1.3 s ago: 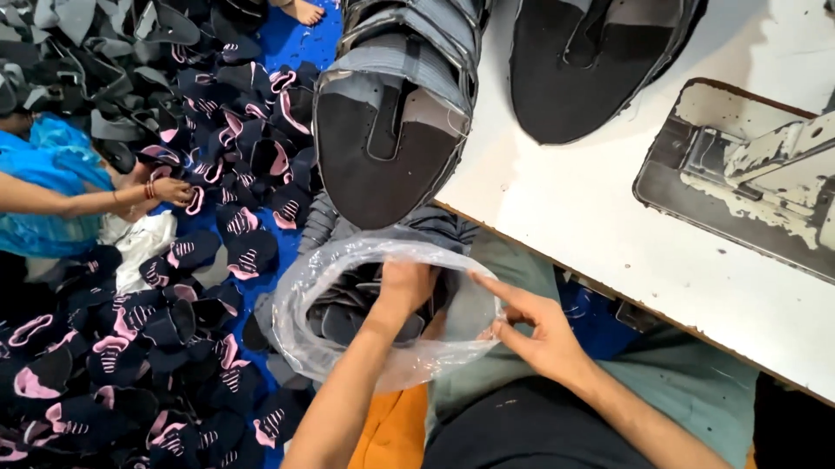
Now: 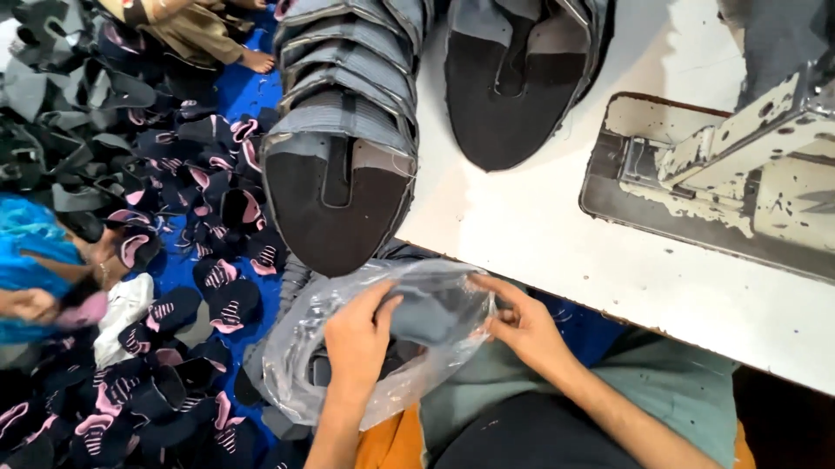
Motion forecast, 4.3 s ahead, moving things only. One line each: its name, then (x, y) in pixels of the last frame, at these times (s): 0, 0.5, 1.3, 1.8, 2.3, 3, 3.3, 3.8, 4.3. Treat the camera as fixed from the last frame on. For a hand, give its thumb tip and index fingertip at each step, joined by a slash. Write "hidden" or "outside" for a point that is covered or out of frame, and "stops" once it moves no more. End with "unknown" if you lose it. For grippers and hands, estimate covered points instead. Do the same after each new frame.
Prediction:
grey fabric shoe tongue: (423, 317) (493, 278) (708, 265) (749, 286) (790, 290) (593, 229) (584, 235) (580, 238) (587, 232)
grey and black shoe upper: (337, 190) (337, 190) (337, 190) (358, 207) (632, 223) (608, 238) (600, 241) (593, 242) (608, 238)
clear plastic bag of fabric pieces: (372, 341) (376, 350) (485, 292) stops
left hand: (394, 297)/(390, 281) (462, 266)/(459, 232) (482, 279)/(461, 234) (400, 268)/(377, 202) (634, 341)/(638, 261) (561, 322)/(601, 289) (557, 320)/(600, 290) (554, 329)/(591, 284) (561, 330)/(597, 271)
right hand: (490, 327)/(476, 280) (519, 336)/(505, 315) (736, 267)/(719, 272) (787, 287)/(797, 279) (821, 309)/outside (605, 245)/(615, 198) (598, 247)/(609, 205) (591, 250)/(609, 208) (635, 270)/(642, 234)

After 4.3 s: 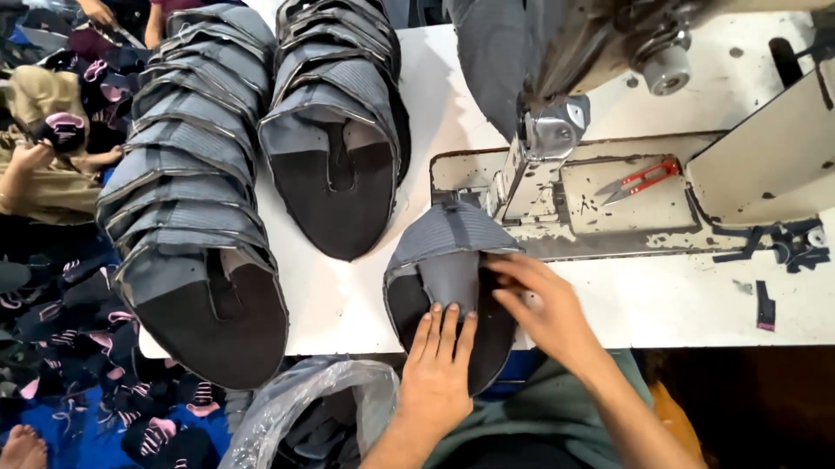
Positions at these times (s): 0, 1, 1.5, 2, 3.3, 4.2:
grey fabric shoe tongue: (451, 280) (535, 326) (625, 237) (585, 148) (585, 147) (585, 128)
grey and black shoe upper: (451, 294) (515, 322) (608, 234) (563, 174) (567, 179) (564, 156)
left hand: (467, 376)/(469, 314) (445, 347)/(458, 321) (505, 255)/(527, 232) (481, 185)/(487, 164) (519, 188)/(490, 161) (508, 147)/(494, 119)
right hand: (499, 300)/(490, 268) (574, 357)/(607, 259) (675, 263)/(709, 166) (638, 168)/(661, 86) outside outside

